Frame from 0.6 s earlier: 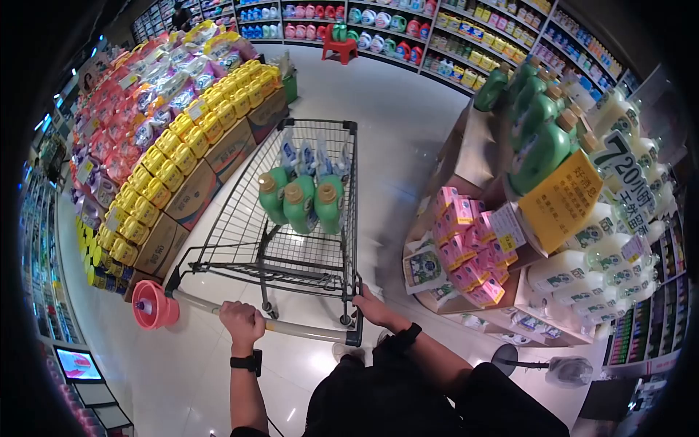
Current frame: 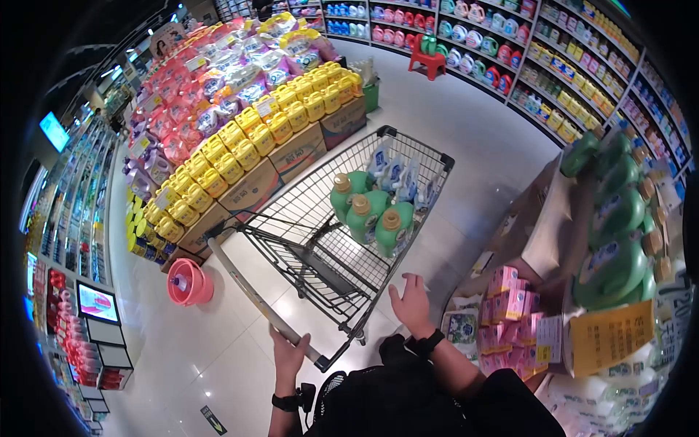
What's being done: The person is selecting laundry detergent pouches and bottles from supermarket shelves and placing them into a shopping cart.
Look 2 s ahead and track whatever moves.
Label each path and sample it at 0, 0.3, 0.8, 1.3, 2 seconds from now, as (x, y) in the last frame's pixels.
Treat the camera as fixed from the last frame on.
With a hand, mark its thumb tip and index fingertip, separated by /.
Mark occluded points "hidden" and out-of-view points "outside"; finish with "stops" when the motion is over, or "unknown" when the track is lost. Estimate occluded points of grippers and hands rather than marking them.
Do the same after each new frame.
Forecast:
metal wire shopping cart: (333, 240) (351, 214) (363, 168) (377, 132) (427, 101)
left hand: (307, 336)/(271, 322) (301, 313)/(279, 301) (281, 243)/(264, 233) (289, 179)/(275, 165) (408, 113)/(403, 108)
right hand: (393, 285)/(406, 274) (398, 247)/(399, 242) (392, 207)/(393, 207) (411, 167)/(411, 160) (455, 130)/(457, 129)

